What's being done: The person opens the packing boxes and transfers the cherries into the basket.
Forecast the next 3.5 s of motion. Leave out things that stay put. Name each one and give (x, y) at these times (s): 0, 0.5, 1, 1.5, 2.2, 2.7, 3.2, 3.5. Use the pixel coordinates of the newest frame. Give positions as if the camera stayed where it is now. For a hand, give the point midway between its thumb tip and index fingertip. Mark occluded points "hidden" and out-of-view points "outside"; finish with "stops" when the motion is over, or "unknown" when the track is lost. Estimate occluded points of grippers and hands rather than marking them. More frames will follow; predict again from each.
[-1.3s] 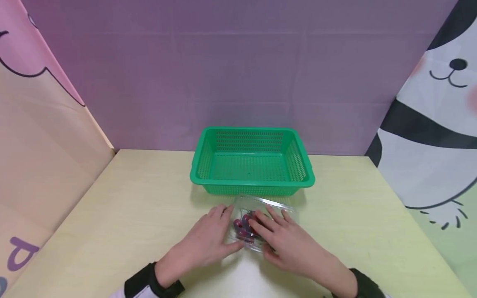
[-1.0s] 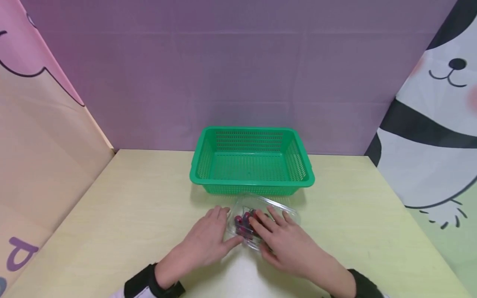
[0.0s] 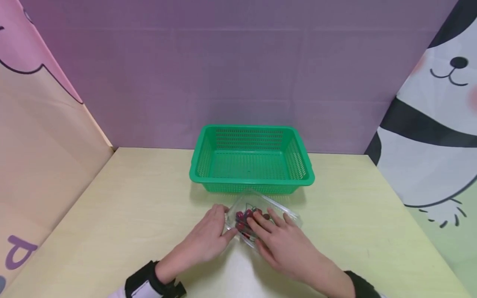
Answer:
clear plastic clamshell box: (262, 224) (262, 226) (263, 228) (264, 230) (263, 233) (262, 236) (259, 239) (258, 241)
left hand: (234, 219) (233, 219) (231, 218) (234, 220) (233, 218) (231, 215) (229, 213) (228, 212)
right hand: (253, 231) (253, 232) (254, 232) (255, 234) (259, 230) (268, 220) (292, 203) (303, 197)

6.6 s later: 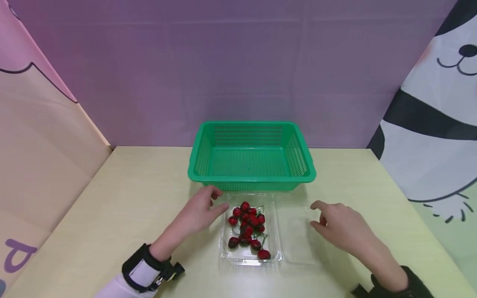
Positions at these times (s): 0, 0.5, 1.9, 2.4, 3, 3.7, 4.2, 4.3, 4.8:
small bunch of red cherries: hidden hidden hidden hidden (249, 215) (252, 205) (245, 190) (245, 189) (243, 180)
left hand: (226, 200) (240, 212) (253, 230) (256, 226) (255, 215) (249, 206) (243, 192) (243, 191) (242, 181)
right hand: (312, 217) (289, 210) (273, 217) (273, 217) (275, 214) (274, 217) (271, 220) (269, 221) (262, 225)

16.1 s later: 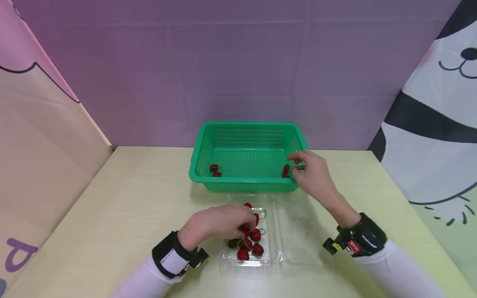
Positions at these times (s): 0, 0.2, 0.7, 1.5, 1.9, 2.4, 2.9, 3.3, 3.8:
small bunch of red cherries: (250, 232) (250, 233) (251, 233) (253, 228) (253, 222) (251, 214) (251, 206) (250, 200) (248, 183)
left hand: (248, 236) (248, 236) (248, 235) (251, 230) (251, 224) (251, 217) (251, 209) (250, 201) (246, 186)
right hand: (293, 164) (293, 163) (292, 164) (290, 167) (288, 169) (284, 170) (282, 171) (278, 176) (274, 185)

